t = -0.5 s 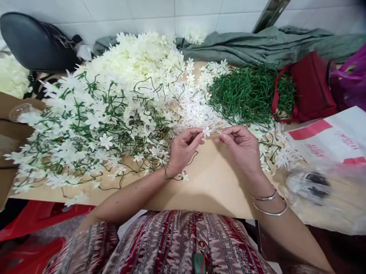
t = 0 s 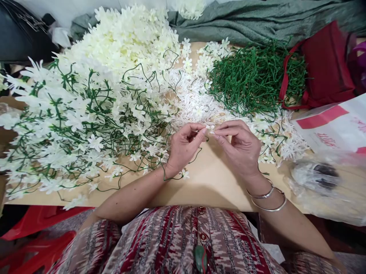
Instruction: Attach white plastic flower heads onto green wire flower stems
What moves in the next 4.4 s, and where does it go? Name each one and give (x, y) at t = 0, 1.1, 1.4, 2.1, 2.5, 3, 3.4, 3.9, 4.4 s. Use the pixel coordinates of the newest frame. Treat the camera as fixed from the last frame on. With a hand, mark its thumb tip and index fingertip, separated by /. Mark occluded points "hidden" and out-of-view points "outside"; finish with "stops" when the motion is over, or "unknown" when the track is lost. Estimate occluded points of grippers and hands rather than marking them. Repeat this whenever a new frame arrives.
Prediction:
green wire stem: (193, 135) (202, 138) (202, 137) (191, 135) (193, 138) (202, 143) (198, 140) (194, 137) (189, 118)
green stem with white flower: (174, 177) (176, 179) (176, 179) (173, 177) (164, 174) (107, 171) (127, 183) (143, 193) hidden
white plastic flower head: (210, 129) (215, 129) (218, 131) (206, 128) (209, 132) (219, 139) (214, 136) (207, 131) (234, 120)
left hand: (207, 131)/(205, 131) (213, 137)/(213, 135) (215, 140)/(216, 134) (208, 132)/(203, 130) (208, 135)/(206, 134) (217, 140)/(215, 138) unknown
right hand: (214, 135)/(214, 136) (214, 134)/(217, 134) (217, 133)/(224, 136) (215, 139)/(215, 137) (173, 181)/(164, 177) (123, 174)/(115, 179) (178, 143)/(167, 141) (210, 134)/(209, 134) (235, 120)/(238, 121)

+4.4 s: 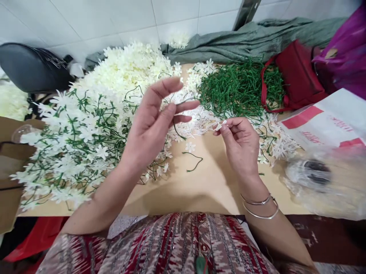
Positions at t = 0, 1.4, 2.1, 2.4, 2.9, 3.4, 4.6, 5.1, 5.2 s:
green wire stem: (176, 126) (204, 131) (203, 134) (203, 135) (200, 138) (201, 138) (196, 140) stops
white plastic flower head: (219, 126) (218, 135) (214, 138) (212, 138) (209, 138) (208, 137) (208, 137) (205, 136) (204, 137)
left hand: (178, 105)/(184, 89) (207, 131)/(205, 135) (210, 132)/(209, 138) (211, 135)/(207, 139) (209, 134)/(207, 140) (207, 134)/(208, 139) stops
right hand: (220, 126)/(222, 126) (216, 133)/(216, 134) (212, 139)/(213, 136) (211, 138)/(213, 137) (207, 138)/(211, 139) (205, 136)/(210, 138) (206, 139)/(210, 137) (203, 138)/(209, 138) (203, 138)/(209, 138)

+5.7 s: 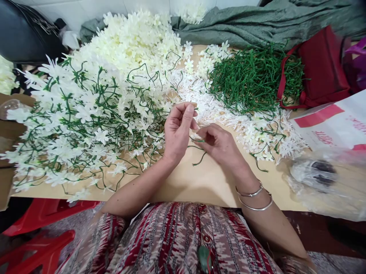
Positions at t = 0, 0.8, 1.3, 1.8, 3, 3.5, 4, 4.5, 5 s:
green wire stem: (191, 126) (202, 128) (189, 124) (191, 125) (194, 135) (197, 134) (194, 134) (196, 136) (199, 135)
white plastic flower head: (215, 126) (216, 125) (197, 114) (198, 119) (200, 118) (207, 122) (203, 119) (209, 121) (214, 122)
left hand: (194, 105)/(196, 108) (219, 127)/(214, 126) (199, 115)/(198, 114) (200, 120)/(202, 118) (204, 118)/(201, 119) (210, 123)/(207, 121) (204, 119)/(203, 120) (209, 122)/(212, 119) (211, 124)/(216, 119)
right hand: (194, 141)/(197, 139) (219, 124)/(219, 125) (216, 125)/(212, 120) (214, 125)/(210, 124) (221, 117)/(224, 119) (211, 122)/(216, 119) (220, 119)/(223, 120) (213, 123)/(214, 126) (214, 124)/(215, 128)

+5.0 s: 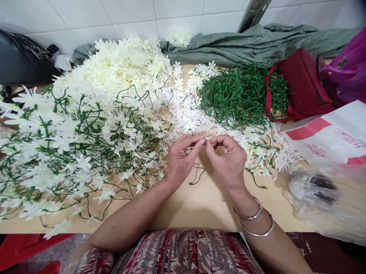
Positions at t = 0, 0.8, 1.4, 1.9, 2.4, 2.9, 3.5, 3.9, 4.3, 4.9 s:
green wire stem: (192, 155) (191, 147) (189, 145) (203, 134) (206, 145) (205, 150) (204, 151) (201, 157) stops
white plastic flower head: (206, 140) (198, 137) (210, 127) (220, 117) (216, 139) (211, 158) (212, 163) (212, 168) (211, 168) (212, 165)
white plastic flower head: hidden (220, 136) (202, 148) (220, 139) (230, 144) (221, 144) (217, 145) (213, 145) (211, 145) (211, 142)
left hand: (204, 142)/(209, 138) (197, 139)/(202, 134) (184, 130)/(196, 127) (204, 144)/(205, 127) (210, 148)/(212, 146) (212, 148)/(210, 149) (212, 148)/(207, 150) (210, 148)/(205, 151) (210, 147)/(205, 151) (208, 145)/(206, 146)
right hand: (207, 142)/(209, 146) (215, 137)/(218, 138) (198, 149)/(202, 150) (214, 139)/(221, 141) (225, 144)/(229, 143) (219, 146)/(220, 144) (213, 147)/(218, 145) (209, 146)/(212, 146) (208, 146)/(212, 146) (213, 144)/(212, 137)

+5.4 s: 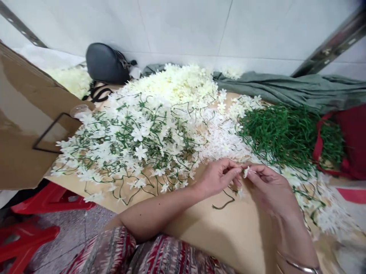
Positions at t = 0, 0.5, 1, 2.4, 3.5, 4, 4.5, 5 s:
green wire stem: (233, 181) (229, 184) (229, 185) (227, 177) (227, 173) (227, 179) (224, 179) (220, 153)
white plastic flower head: (241, 193) (236, 194) (236, 195) (239, 188) (237, 181) (234, 186) (232, 187) hidden
white plastic flower head: (246, 172) (242, 172) (242, 168) (240, 164) (239, 165) (239, 166) (236, 165) hidden
left hand: (245, 171)/(239, 175) (241, 170)/(236, 175) (243, 168)/(236, 173) (240, 165)/(232, 169) (241, 163)/(232, 168) (240, 165)/(231, 170) (239, 166)/(230, 172) (220, 146)/(218, 140)
right hand: (245, 171)/(247, 172) (241, 171)/(243, 173) (241, 168)/(242, 168) (250, 161)/(242, 161) (242, 167)/(240, 168) (241, 166)/(241, 170) (239, 166)/(237, 169) (265, 166)/(261, 167)

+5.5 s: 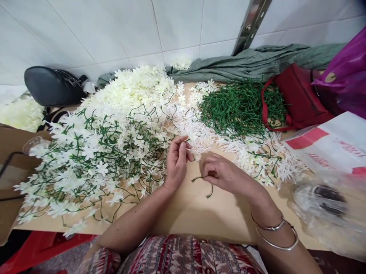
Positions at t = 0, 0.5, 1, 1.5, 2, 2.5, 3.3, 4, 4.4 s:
bent green wire stem: (206, 181) (210, 179) (208, 164) (199, 158) (200, 159) (199, 163) (199, 161) (205, 174) (203, 175)
left hand: (187, 142)/(188, 138) (191, 147)/(193, 140) (171, 146)/(162, 126) (199, 149)/(206, 155) (198, 152)/(204, 151) (201, 152)/(205, 148) (205, 152)/(205, 152) (213, 163)/(214, 160) (194, 139)/(194, 134)
right hand: (204, 175)/(207, 181) (212, 172)/(210, 177) (210, 161)/(212, 166) (208, 157)/(211, 160) (213, 148)/(207, 150) (211, 149)/(214, 149) (213, 151)/(212, 153) (231, 143)/(231, 143) (225, 150)/(221, 150)

